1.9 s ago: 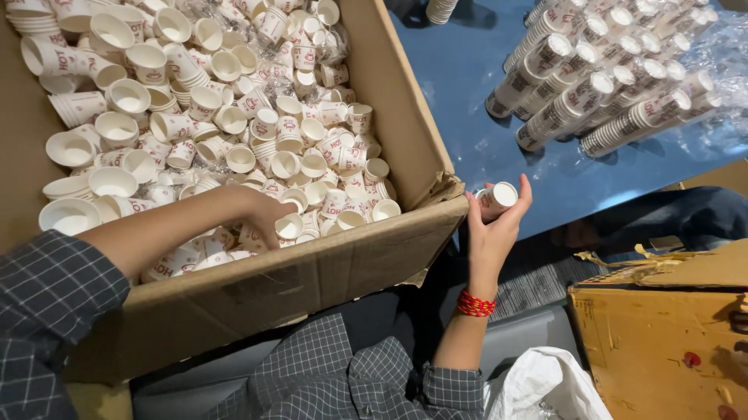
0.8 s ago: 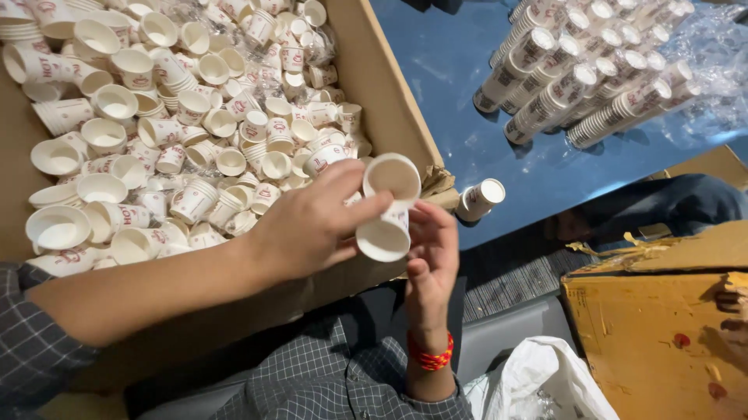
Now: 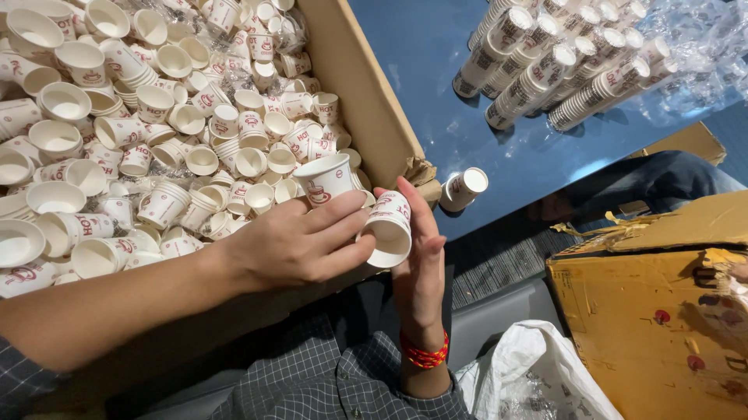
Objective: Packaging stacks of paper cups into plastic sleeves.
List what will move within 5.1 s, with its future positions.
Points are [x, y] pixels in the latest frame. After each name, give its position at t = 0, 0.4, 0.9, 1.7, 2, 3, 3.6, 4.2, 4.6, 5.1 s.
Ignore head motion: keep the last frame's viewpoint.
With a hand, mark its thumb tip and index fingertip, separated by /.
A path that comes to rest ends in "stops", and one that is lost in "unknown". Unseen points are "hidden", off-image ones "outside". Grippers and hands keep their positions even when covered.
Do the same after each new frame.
tall stack of paper cups: [463, 189] [463, 189] [463, 189] [463, 189] [463, 189] [456, 167] [435, 144] [294, 138] [297, 146] [294, 173]
small white paper cup: [387, 233] [401, 218] [400, 215] [400, 209] [505, 192] [474, 160] [470, 129] hidden hidden hidden
wide white paper cup: [326, 181] [338, 206] [361, 228] [273, 188] hidden hidden hidden hidden hidden hidden
short stack of paper cups: hidden hidden hidden hidden hidden hidden [252, 130] [279, 119] hidden hidden
left hand: [354, 243]/[360, 236] [358, 250]/[386, 260] [352, 278]/[391, 276] [372, 278]/[379, 258] [334, 194]/[341, 164] [248, 242]/[287, 186] [256, 171]/[252, 146] [253, 128]/[294, 75] [287, 161]/[311, 85] [193, 179]/[182, 157]
right hand: [442, 239]/[404, 182] [426, 247]/[421, 183] [452, 256]/[389, 190] [438, 221]/[423, 186] [496, 202]/[538, 187] [445, 177]/[498, 137] [411, 169]/[477, 133] [301, 170]/[327, 97] [298, 160]/[329, 113] [291, 190]/[319, 109]

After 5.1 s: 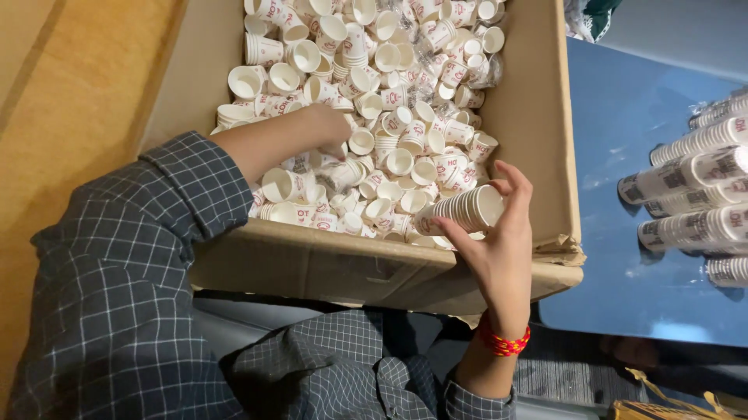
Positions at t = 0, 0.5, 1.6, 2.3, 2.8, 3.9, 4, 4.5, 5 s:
short stack of paper cups: hidden [489, 161] [488, 193] hidden hidden hidden hidden hidden hidden
few nested paper cups: hidden hidden hidden hidden hidden hidden hidden [485, 137] [484, 180]
left hand: [338, 161]/[337, 140] [486, 185]/[514, 126] [474, 207]/[479, 187] [326, 161]/[340, 147] [460, 144]/[473, 112] [348, 170]/[363, 160] [340, 186]/[345, 176] [477, 143]/[463, 131] [391, 151]/[388, 145]
right hand: [438, 219]/[505, 165] [424, 225]/[537, 151] [431, 222]/[557, 170] [432, 219]/[473, 178] [427, 226]/[498, 155] [433, 220]/[476, 190] [434, 220]/[477, 191] [430, 223]/[516, 159] [432, 225]/[521, 158]

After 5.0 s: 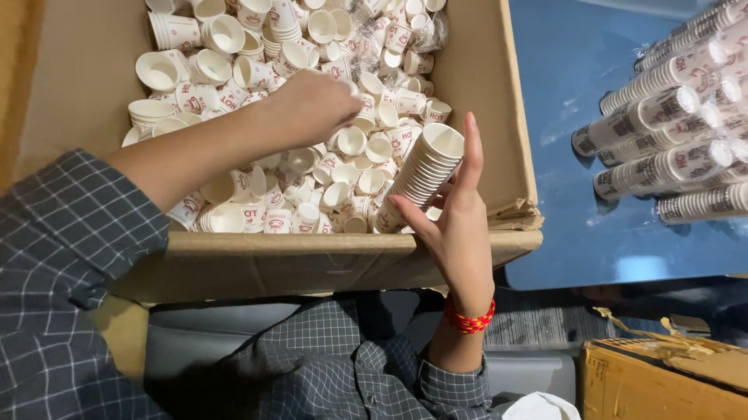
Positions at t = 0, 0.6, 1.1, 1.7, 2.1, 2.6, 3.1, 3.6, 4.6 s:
short stack of wide paper cups: hidden [356, 79] [434, 102] [442, 114] [382, 100] [319, 85] [319, 85] [319, 85] hidden
white paper cup printed HOT: hidden hidden hidden hidden hidden hidden [429, 122] [447, 111] [435, 126]
left hand: [347, 123]/[344, 117] [348, 70]/[348, 62] [412, 103]/[443, 81] [437, 113]/[441, 109] [332, 81]/[346, 54] [337, 176]/[340, 177] [429, 113]/[427, 101] [425, 105]/[444, 107] [424, 115]/[444, 105]

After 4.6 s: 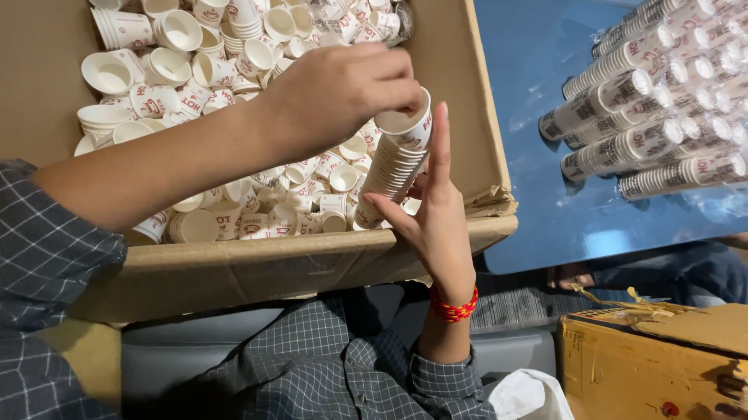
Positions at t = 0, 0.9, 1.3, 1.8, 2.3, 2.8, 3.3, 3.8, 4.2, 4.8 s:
tall stack of paper cups: [392, 170] [534, 223] [592, 258] [604, 265] stops
clear plastic sleeve: hidden hidden hidden hidden hidden outside outside [453, 378] [436, 342] [412, 311]
clear plastic sleeve: hidden hidden hidden hidden hidden hidden hidden hidden [532, 345] outside
left hand: [393, 105]/[413, 95] [425, 141]/[446, 74] [415, 156]/[441, 96] [408, 178]/[443, 124] [373, 253]/[406, 208] [420, 332]/[478, 290] outside/[481, 384] [444, 380]/[451, 371] [424, 355]/[429, 354] [405, 320]/[407, 318]
right hand: [370, 196]/[448, 111] [529, 230]/[571, 191] [586, 264]/[509, 221] [570, 273]/[524, 239] outside outside outside [482, 394]/[474, 382] [527, 367]/[540, 363] outside

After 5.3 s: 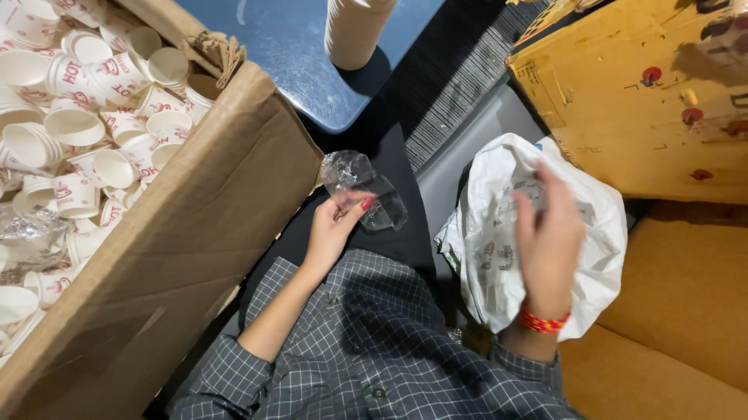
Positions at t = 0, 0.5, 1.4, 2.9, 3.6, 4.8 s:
tall stack of paper cups: [356, 31] [356, 31] [356, 31] [356, 31] [356, 31] [395, 208]
clear plastic sleeve: [362, 190] [360, 223] [357, 278] outside outside [402, 204]
left hand: [364, 204]/[370, 196] [362, 223]/[385, 198] [358, 219]/[363, 222] outside outside [374, 131]/[396, 105]
right hand: [519, 194]/[543, 163] [414, 194]/[407, 192] [406, 201]/[392, 214] outside [384, 2]/[385, 9] [450, 125]/[412, 107]

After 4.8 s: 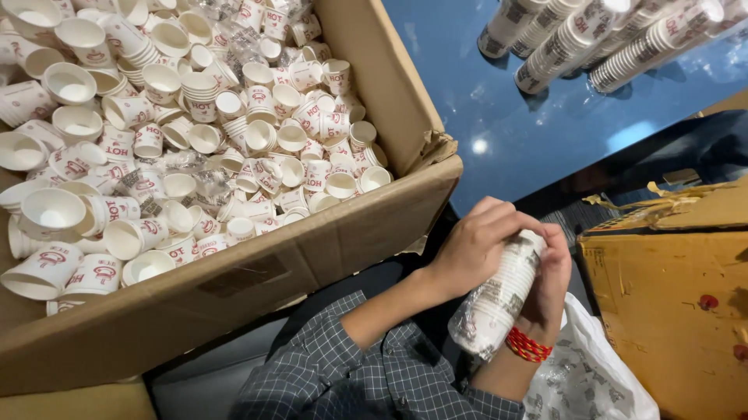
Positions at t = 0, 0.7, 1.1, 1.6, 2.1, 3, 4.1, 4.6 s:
tall stack of paper cups: [498, 294] [459, 302] [479, 262] [478, 267] [468, 250] [443, 263] [560, 181] [616, 83]
clear plastic sleeve: [498, 294] [456, 300] [485, 258] [481, 261] [468, 248] [441, 262] [562, 181] [617, 83]
left hand: [506, 235]/[533, 227] [477, 262]/[494, 256] [475, 292]/[485, 221] [466, 292]/[462, 217] [456, 299]/[453, 227] [444, 285]/[452, 248] [421, 245]/[431, 254] [425, 253]/[433, 258]
right hand: [560, 256]/[528, 230] [522, 280]/[520, 279] [501, 278]/[506, 277] [504, 292]/[505, 286] [482, 277]/[480, 269] [446, 268]/[450, 266] [511, 191]/[548, 172] [568, 98]/[596, 99]

